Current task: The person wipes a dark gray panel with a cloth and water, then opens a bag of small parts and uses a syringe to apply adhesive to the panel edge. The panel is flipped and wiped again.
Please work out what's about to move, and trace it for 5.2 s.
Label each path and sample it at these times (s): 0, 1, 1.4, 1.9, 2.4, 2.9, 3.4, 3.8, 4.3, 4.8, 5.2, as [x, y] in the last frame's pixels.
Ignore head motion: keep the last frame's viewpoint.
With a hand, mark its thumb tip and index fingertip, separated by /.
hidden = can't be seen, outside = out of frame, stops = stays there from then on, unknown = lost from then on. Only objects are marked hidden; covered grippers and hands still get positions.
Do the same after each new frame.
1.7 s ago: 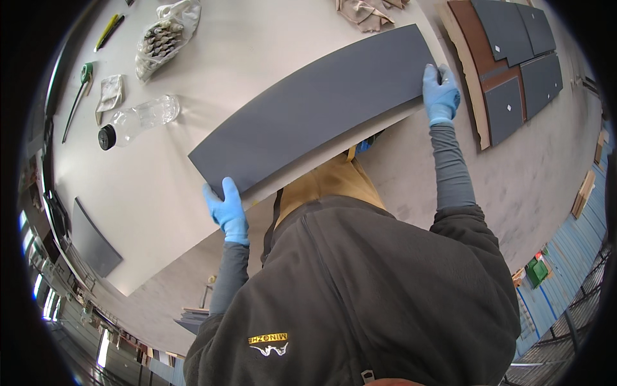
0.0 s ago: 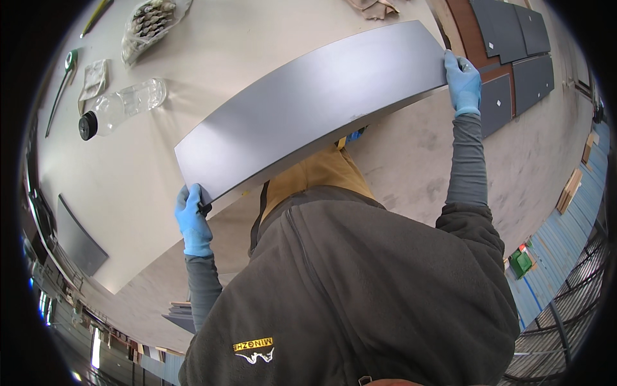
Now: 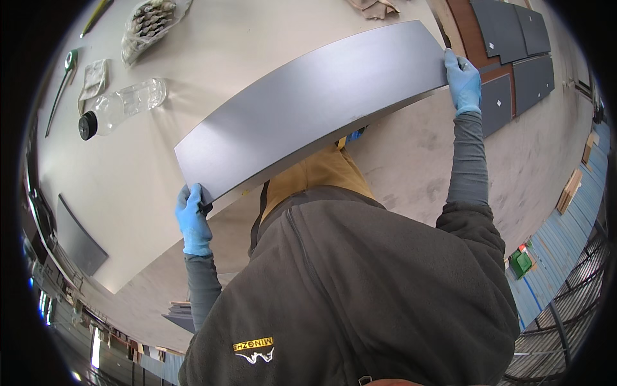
long dark gray panel: [313, 101] [313, 123] [301, 104] [351, 96] [392, 121] [390, 141] [552, 112] [527, 134] [333, 250] [262, 172] [287, 138]
left hand: [193, 185]/[196, 181] [194, 207]/[182, 187] [175, 223]/[166, 202] [175, 197]/[173, 171] [175, 178]/[194, 149] [186, 174]/[205, 151] [321, 57]/[330, 55] [357, 95]/[389, 53] [141, 299]/[147, 242] [150, 263]/[166, 235] [174, 207]/[194, 196]
right hand: [445, 49]/[447, 60] [458, 63]/[459, 55] [482, 66]/[473, 46] [547, 85]/[549, 70] [568, 131]/[564, 113] [561, 149]/[559, 132] unknown

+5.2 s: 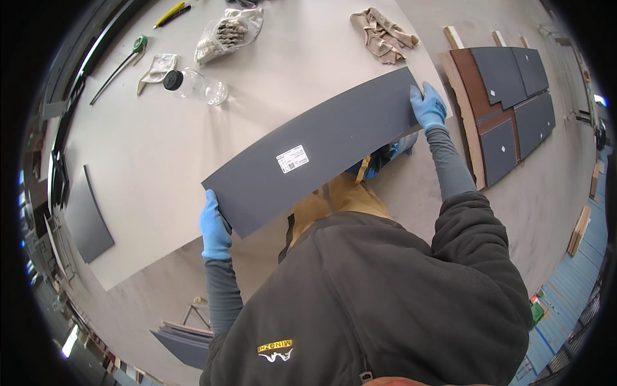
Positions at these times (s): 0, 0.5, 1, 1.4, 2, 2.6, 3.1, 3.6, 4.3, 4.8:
long dark gray panel: [318, 147] [335, 159] [337, 164] [347, 165] [356, 149] [347, 164] [347, 163] [345, 163] [338, 158] [338, 155]
beige wiping cloth: [383, 37] [383, 37] [383, 37] [364, 22] [237, 175] [437, 30] [335, 17] [408, 39] [430, 96] [427, 91]
left hand: [208, 190]/[227, 188] [235, 208]/[248, 208] [242, 213]/[254, 216] [250, 215]/[263, 221] [256, 214]/[268, 217] [245, 208]/[258, 211] [245, 205]/[252, 206] [243, 203]/[251, 203] [242, 199]/[251, 200] [241, 197]/[252, 198]
right hand: [407, 85]/[419, 82] [410, 106]/[424, 108] [411, 103]/[425, 99] [356, 32]/[358, 19] [254, 189]/[234, 192] [442, 35]/[443, 34] [350, 25]/[347, 17] [417, 46]/[411, 43] [397, 106]/[407, 92] [398, 95]/[407, 80]

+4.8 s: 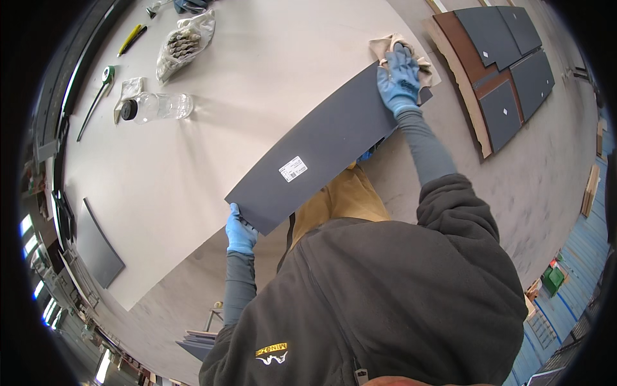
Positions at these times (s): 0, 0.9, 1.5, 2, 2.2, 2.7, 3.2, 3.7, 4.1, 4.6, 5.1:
long dark gray panel: [325, 143] [318, 140] [320, 139] [321, 140] [319, 140] [341, 109] [312, 145] [326, 140] stops
beige wiping cloth: [401, 56] [404, 87] [427, 81] [424, 74] [376, 83] [318, 144] [358, 123] [401, 86] [388, 96] [386, 94] [386, 90]
right hand: [374, 67]/[382, 49] [388, 112]/[392, 97] [408, 99]/[413, 92] [399, 81]/[408, 72] [367, 97]/[372, 87] [311, 172]/[304, 154] [338, 157]/[339, 141] [378, 113]/[384, 95] [355, 130]/[372, 94] [349, 130]/[371, 92] [358, 116]/[368, 94]

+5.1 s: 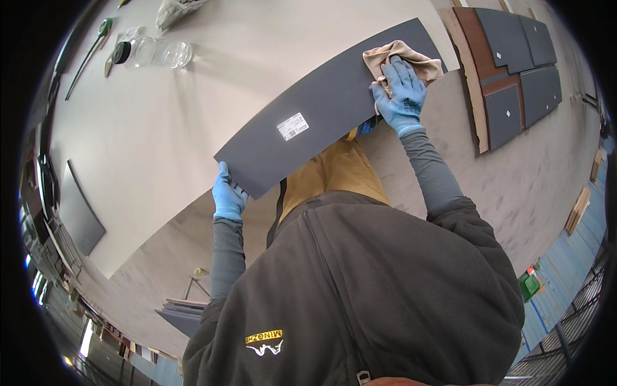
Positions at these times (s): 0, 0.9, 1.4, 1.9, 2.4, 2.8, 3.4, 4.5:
long dark gray panel: [326, 106] [332, 97] [335, 95] [338, 96] [320, 110] [322, 107] [331, 104] [326, 105]
beige wiping cloth: [402, 64] [271, 138] [260, 132] [274, 108] [245, 150] [246, 151] [265, 154] [228, 137]
left hand: [221, 162]/[233, 162] [224, 160]/[235, 160] [225, 159]/[236, 157] [219, 160]/[242, 159] [202, 164]/[234, 145] [202, 165]/[238, 147] [221, 161]/[244, 165] [212, 167]/[241, 158]
right hand: [369, 85]/[384, 64] [281, 165]/[268, 164] [265, 159]/[251, 145] [265, 167]/[251, 124] [260, 194]/[237, 182] [258, 194]/[246, 187] [300, 183]/[277, 188] [242, 171]/[228, 165]

